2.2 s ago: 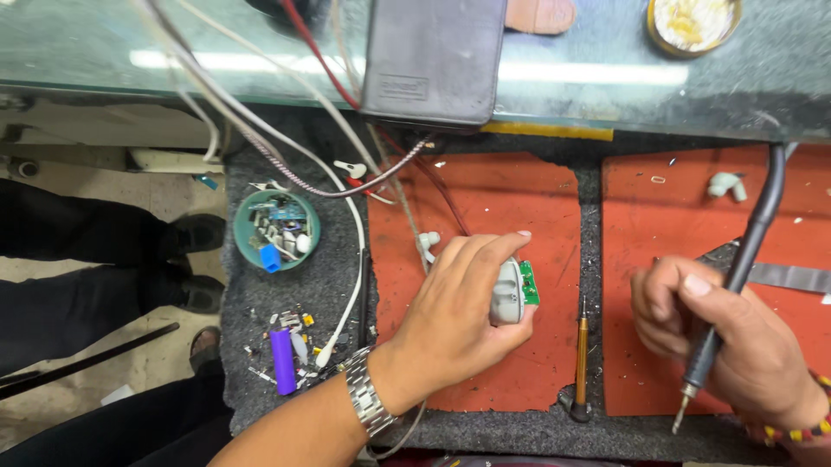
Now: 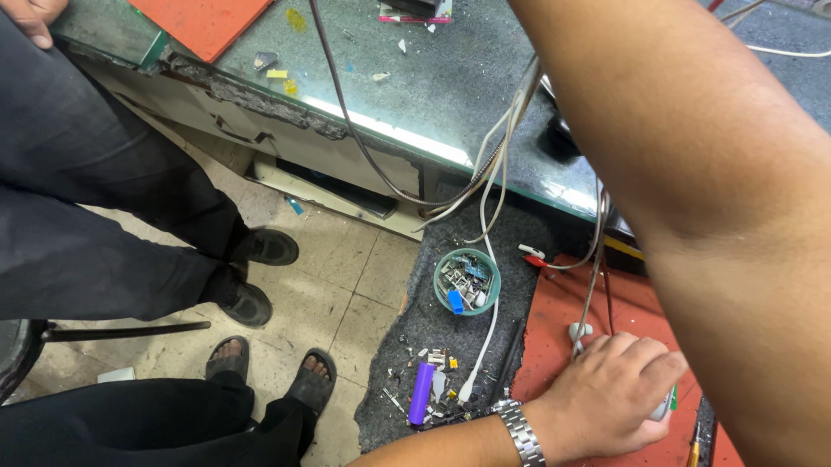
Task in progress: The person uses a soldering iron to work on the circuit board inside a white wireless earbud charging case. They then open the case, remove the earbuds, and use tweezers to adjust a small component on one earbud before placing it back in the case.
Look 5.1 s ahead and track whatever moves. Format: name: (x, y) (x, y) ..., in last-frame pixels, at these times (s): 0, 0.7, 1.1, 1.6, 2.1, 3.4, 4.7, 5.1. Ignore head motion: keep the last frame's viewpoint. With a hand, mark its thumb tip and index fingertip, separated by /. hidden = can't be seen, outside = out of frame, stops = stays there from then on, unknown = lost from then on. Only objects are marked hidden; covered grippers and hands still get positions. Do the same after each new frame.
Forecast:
white earbud charging case with circuit board: (662, 403) (714, 423) outside outside outside (761, 461) (785, 449) (798, 452)
clear plastic case lid: hidden (696, 422) outside outside outside (761, 465) (793, 457) (807, 458)
left hand: (665, 413)/(676, 363) (725, 444)/(730, 377) outside outside outside outside (772, 457)/(776, 414) (773, 448)/(770, 389)

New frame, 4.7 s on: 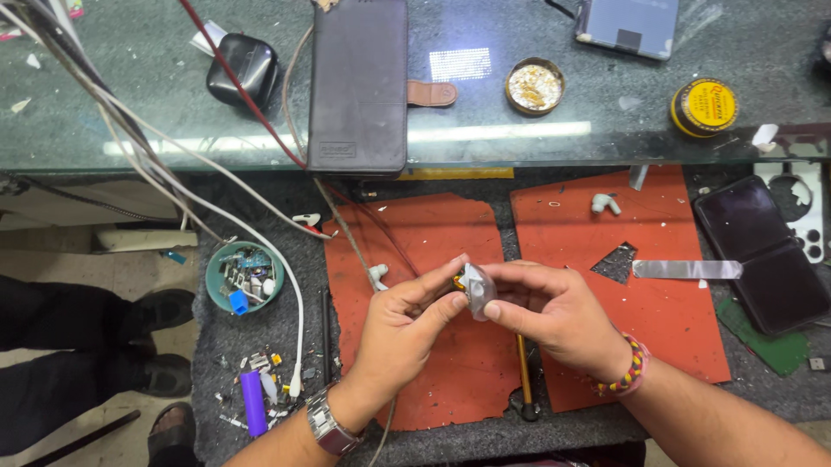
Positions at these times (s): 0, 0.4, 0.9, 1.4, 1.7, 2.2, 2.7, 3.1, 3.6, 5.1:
white earbud charging case with circuit board: (475, 289) (468, 288) (472, 287) (475, 288) (481, 291) (479, 294) (469, 286) (464, 283) (450, 275) (467, 284)
clear plastic case lid: (483, 293) (482, 291) (487, 283) (491, 285) (495, 288) (495, 289) (500, 278) (496, 276) (494, 262) (487, 263)
left hand: (460, 303)/(464, 261) (441, 295)/(439, 241) (462, 318)/(413, 233) (458, 304)/(461, 269) (466, 308)/(470, 271) (461, 312)/(460, 281) (447, 295)/(446, 265) (439, 287)/(438, 259) (424, 279)/(423, 249) (459, 308)/(455, 257)
right hand: (494, 310)/(477, 271) (491, 314)/(478, 270) (496, 303)/(481, 277) (493, 304)/(491, 258) (501, 303)/(494, 264) (500, 303)/(491, 265) (516, 282)/(502, 248) (518, 271)/(498, 245) (503, 268)/(494, 235) (492, 310)/(482, 270)

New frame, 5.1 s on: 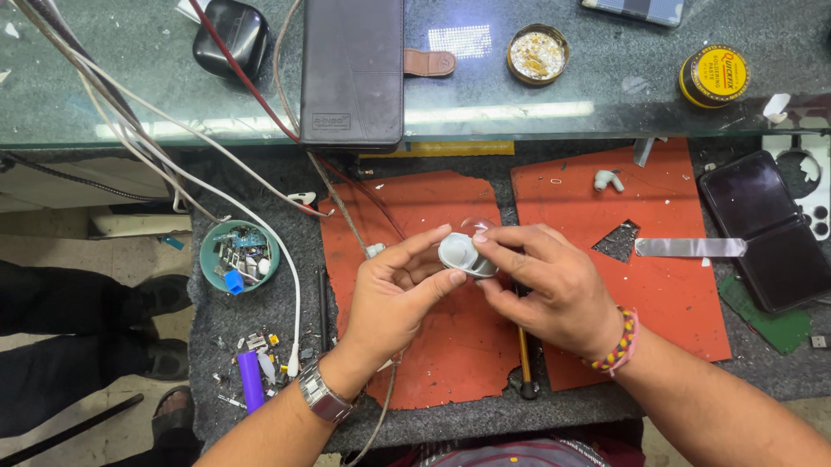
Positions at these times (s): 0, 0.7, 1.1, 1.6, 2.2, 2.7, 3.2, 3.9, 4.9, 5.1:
white earbud charging case with circuit board: (465, 254) (482, 272) (495, 280) (501, 295) (500, 440) (496, 409) (505, 344) (500, 320) (486, 291) (485, 292)
white earbud: (608, 179) (588, 218) (579, 230) (586, 197) stops
white earbud: (374, 250) (374, 250) (374, 250) (374, 250) (374, 250) (447, 244) (546, 326) (522, 303) (520, 286) (518, 286)
left hand: (456, 278)/(453, 227) (472, 292)/(479, 241) (482, 299)/(495, 254) (491, 317)/(501, 275) (483, 463)/(511, 420) (474, 427)/(499, 375) (487, 365)/(504, 316) (483, 342)/(492, 293) (473, 316)/(469, 269) (475, 318)/(466, 270)
right hand: (490, 281)/(479, 238) (606, 222)/(588, 197) (595, 230)/(579, 211) (586, 205)/(590, 186) (404, 300)/(387, 277) (420, 274)/(414, 250) (541, 354)/(533, 333) (529, 322)/(515, 297) (511, 323)/(511, 276) (503, 321)/(505, 272)

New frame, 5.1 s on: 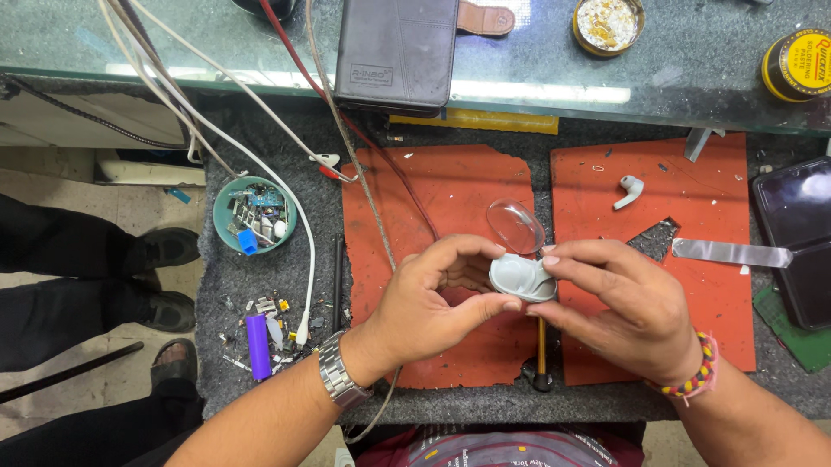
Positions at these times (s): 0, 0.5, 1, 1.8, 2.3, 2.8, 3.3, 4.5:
white earbud charging case with circuit board: (522, 278) (523, 283) (523, 276) (526, 289) (530, 294) (525, 287) (533, 293) (528, 278)
white earbud: (628, 191) (628, 191) (628, 191) (628, 191) (628, 191) (628, 191) (608, 211) (528, 259)
left hand: (509, 304)/(503, 253) (507, 311)/(513, 271) (504, 303)/(512, 245) (504, 309)/(506, 275) (509, 321)/(517, 275) (505, 318)/(509, 276) (507, 321)/(517, 291) (513, 313)/(519, 285)
right hand: (536, 310)/(548, 259) (539, 304)/(547, 260) (537, 291)/(556, 258) (535, 312)/(544, 261) (540, 313)/(544, 264) (596, 238)/(605, 201) (605, 224)/(608, 202) (543, 307)/(542, 249)

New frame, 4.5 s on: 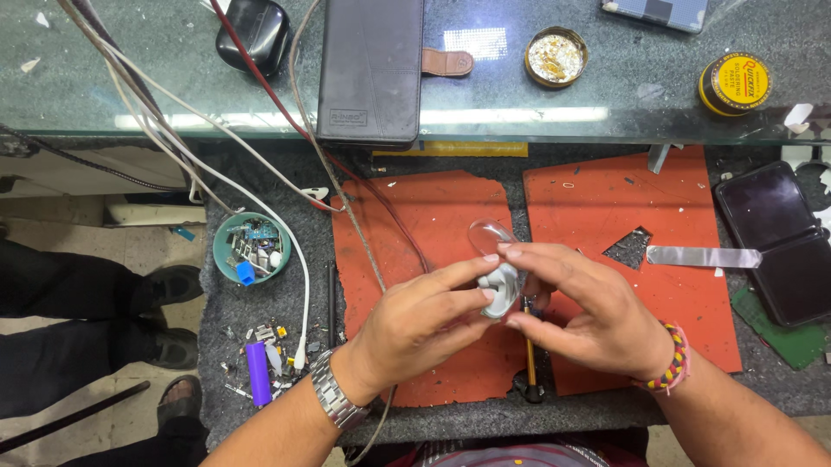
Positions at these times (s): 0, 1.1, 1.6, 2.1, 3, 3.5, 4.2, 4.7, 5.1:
white earbud charging case with circuit board: (500, 289) (531, 344) (531, 354) (550, 367) (492, 284) (476, 305) hidden hidden (435, 268)
white earbud: (508, 272) (598, 295) (573, 328) (601, 312) (591, 230) (542, 279) (478, 271) (464, 298) (480, 287)
white earbud: hidden (546, 334) (553, 351) (560, 370) (488, 273) hidden hidden hidden hidden
metal tweezers: (608, 267) (608, 267) (608, 267) (608, 267) hidden hidden hidden (622, 257) (628, 272)
left hand: (488, 324)/(489, 295) (507, 351)/(519, 344) (509, 354)/(523, 353) (521, 372)/(524, 381) (491, 321)/(501, 306) (510, 340)/(488, 310) (490, 289)/(494, 261) (479, 301)/(484, 275) (489, 301)/(502, 264)
right hand: (519, 317)/(511, 262) (613, 306)/(612, 275) (593, 352)/(595, 331) (623, 321)/(607, 297) (612, 231)/(597, 210) (562, 273)/(548, 251) unknown

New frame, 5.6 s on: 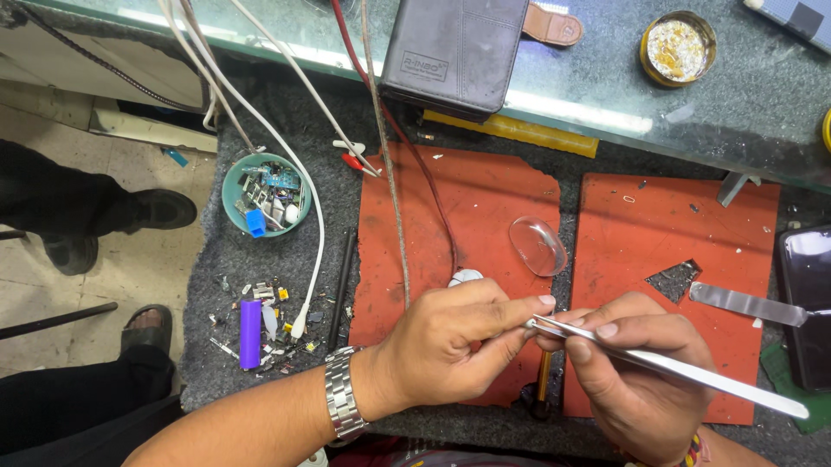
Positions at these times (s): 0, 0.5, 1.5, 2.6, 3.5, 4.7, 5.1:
white earbud charging case with circuit board: (465, 280) (465, 280) (465, 280) (465, 280) (465, 280) (465, 280) (483, 323)
white earbud: (530, 323) (530, 331) (529, 333) (530, 340) (518, 325) (610, 298) (599, 296)
metal tweezers: (671, 367) (670, 384) (663, 412) (691, 409) hidden (701, 254) (701, 254)
left hand: (523, 337)/(550, 303) (522, 341)/(548, 315) (519, 343)/(547, 321) (524, 351)/(550, 326) (524, 346)/(542, 308) (473, 342)/(526, 295) (479, 340)/(506, 297)
right hand: (577, 342)/(602, 332) (570, 349)/(595, 343) (570, 361)/(604, 357) (596, 354)/(605, 345) (632, 290)/(646, 303) (618, 317)/(629, 297) (610, 315)/(619, 297)

